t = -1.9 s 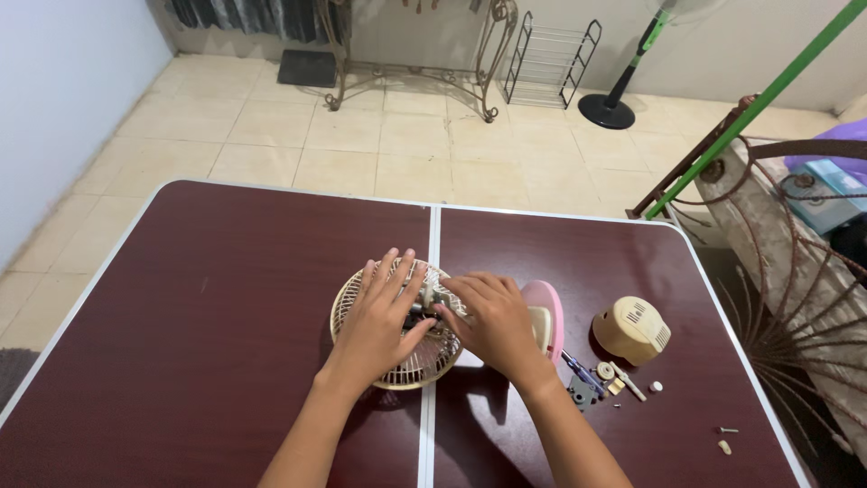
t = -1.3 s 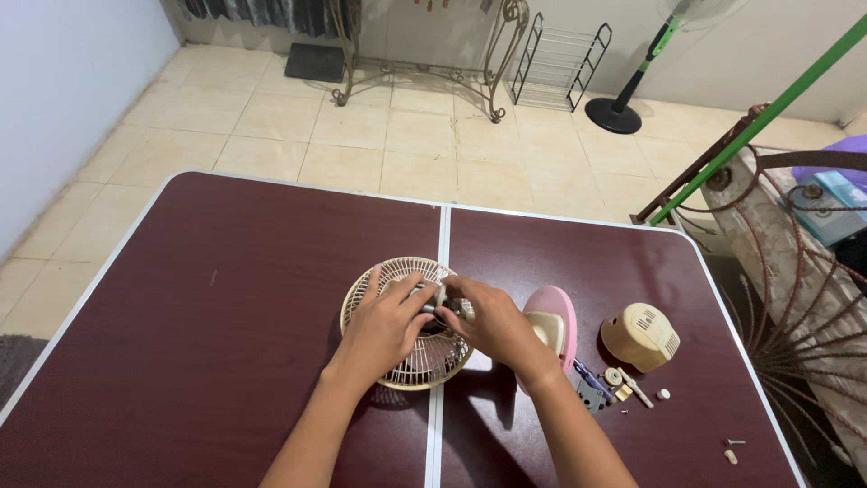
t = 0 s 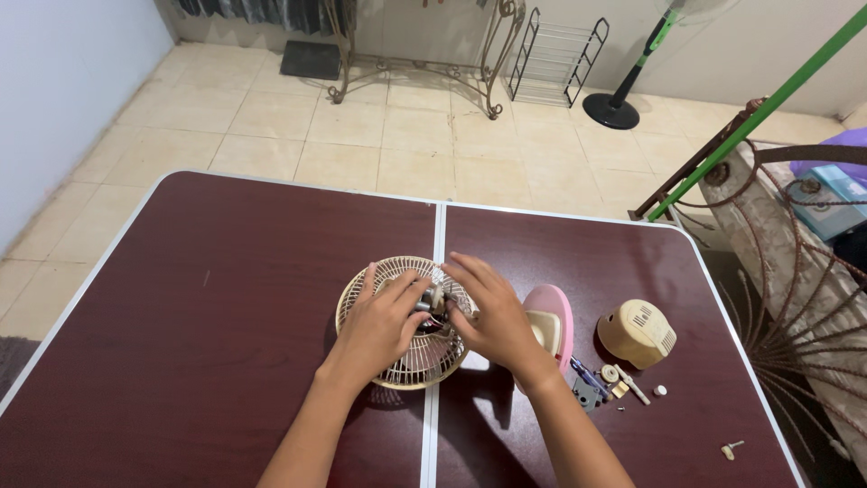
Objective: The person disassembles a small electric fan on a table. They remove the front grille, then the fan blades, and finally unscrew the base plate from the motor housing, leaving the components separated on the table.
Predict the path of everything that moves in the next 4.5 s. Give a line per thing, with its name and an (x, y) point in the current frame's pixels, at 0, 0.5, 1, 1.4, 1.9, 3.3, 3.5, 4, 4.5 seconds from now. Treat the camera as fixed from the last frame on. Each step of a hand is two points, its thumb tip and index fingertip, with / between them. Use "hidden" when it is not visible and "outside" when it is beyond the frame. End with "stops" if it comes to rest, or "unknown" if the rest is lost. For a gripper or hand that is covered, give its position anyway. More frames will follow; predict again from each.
white plastic gear with metal shaft: (438, 294) (449, 299) (476, 306) (492, 299) (550, 300) hidden hidden (676, 416) (687, 419)
left hand: (428, 317)/(428, 279) (428, 319)/(428, 280) (436, 317)/(431, 268) (477, 323)/(470, 270) (536, 341)/(530, 280) (687, 430)/(698, 363) (699, 448)/(714, 382) (676, 450)/(683, 388) (693, 458)/(706, 395)
right hand: (449, 303)/(444, 264) (447, 317)/(446, 282) (460, 317)/(463, 286) (490, 318)/(497, 282) (540, 317)/(556, 291) (670, 396)/(686, 376) (680, 410)/(696, 396) (671, 432)/(686, 425) (678, 429)/(693, 412)

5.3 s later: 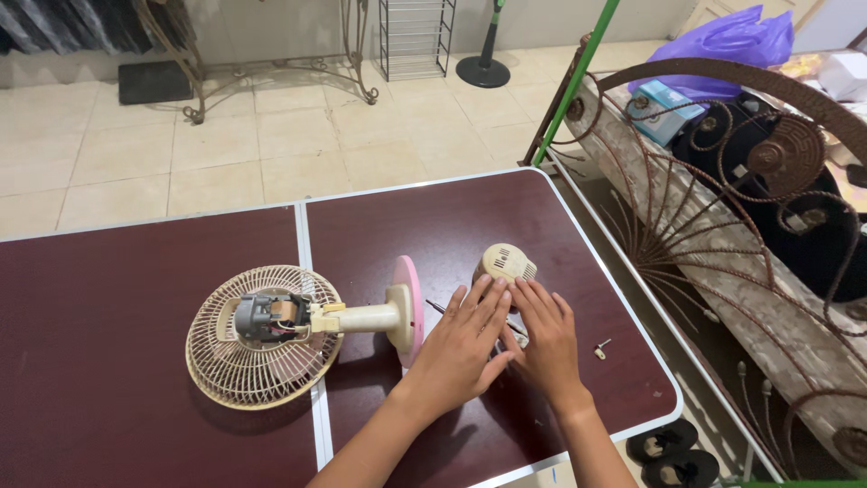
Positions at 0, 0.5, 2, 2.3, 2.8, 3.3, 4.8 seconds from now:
small cream and pink desk fan: (291, 327) (291, 327) (291, 327) (291, 327) (292, 323) (291, 323) (255, 312)
left hand: (507, 362)/(505, 294) (463, 340)/(451, 277) (291, 323)/(261, 267) (268, 339)/(220, 269) (247, 335)/(229, 283) (248, 327)/(232, 284) (218, 308)/(212, 258)
right hand: (502, 322)/(514, 284) (464, 306)/(476, 267) (311, 329)/(302, 283) (288, 338)/(281, 285) (302, 335)/(300, 303) (305, 335)/(303, 304) (279, 317)/(286, 293)

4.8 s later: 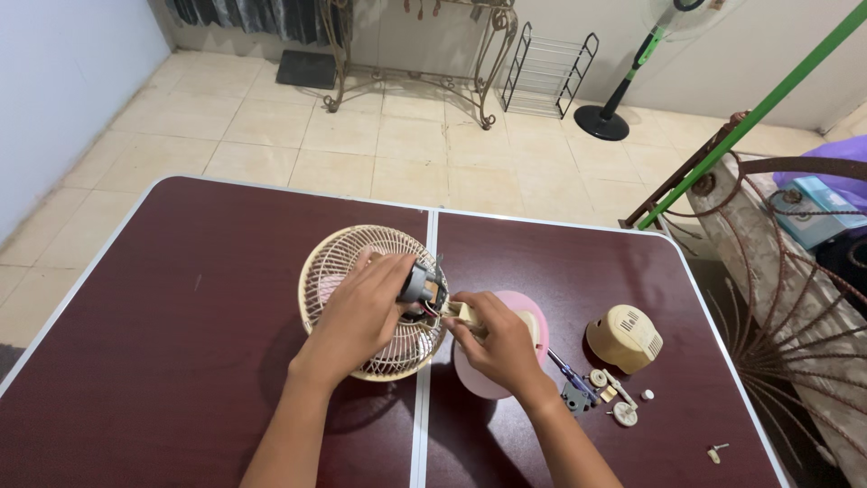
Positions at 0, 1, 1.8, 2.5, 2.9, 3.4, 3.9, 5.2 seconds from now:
small cream and pink desk fan: (410, 309) (436, 294) (471, 286) (474, 286) (476, 286) (465, 288) stops
left hand: (402, 300)/(412, 255) (469, 306)/(492, 252) (515, 315)/(513, 277) (513, 360)/(483, 256) (498, 375)/(471, 258) (466, 361)/(442, 256) (456, 354)/(439, 267) (489, 348)/(460, 281)
right hand: (445, 322)/(453, 301) (477, 322)/(480, 309) (506, 319)/(502, 299) (514, 292)/(498, 272) (513, 293)/(519, 260) (531, 307)/(552, 260) (465, 314)/(482, 265) (492, 297)/(486, 257)

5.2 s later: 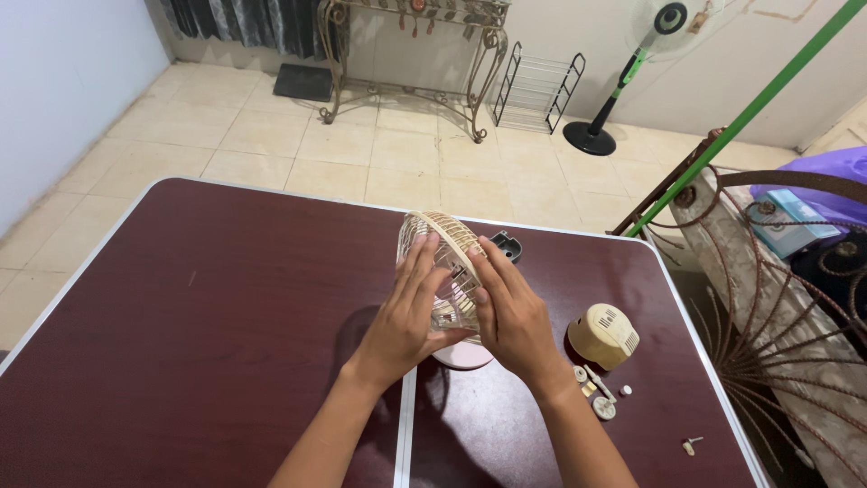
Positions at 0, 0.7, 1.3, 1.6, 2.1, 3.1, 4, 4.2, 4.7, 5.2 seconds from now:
left hand: (475, 335)/(449, 271) (443, 320)/(446, 268) (442, 327)/(447, 270) (443, 328)/(447, 274) (436, 326)/(444, 268) (459, 276)/(452, 279) (450, 277)/(449, 283) (454, 286)/(437, 275) (450, 303)/(450, 292) (450, 302)/(454, 282)
right hand: (478, 285)/(473, 248) (477, 289)/(472, 250) (477, 290)/(470, 252) (478, 290)/(473, 254) (461, 294)/(476, 250) (473, 294)/(471, 255) (474, 294)/(473, 253) (472, 296)/(474, 251) (462, 305)/(467, 257) (469, 299)/(468, 254)

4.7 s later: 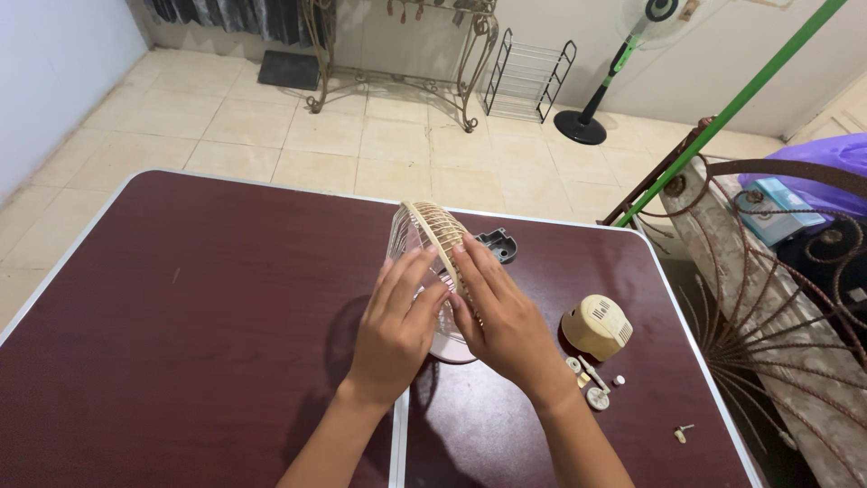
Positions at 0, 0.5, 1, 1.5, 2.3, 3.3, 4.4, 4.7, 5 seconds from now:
left hand: (440, 296)/(439, 285) (440, 295)/(443, 274) (438, 294)/(443, 276) (444, 294)/(445, 287) (455, 355)/(431, 326) (436, 341)/(449, 338) (451, 341)/(450, 334) (428, 339)/(433, 329) (429, 339)/(429, 327)
right hand: (452, 298)/(457, 249) (459, 292)/(458, 245) (458, 291)/(457, 247) (461, 307)/(475, 258) (468, 351)/(503, 300) (471, 344)/(499, 294) stops

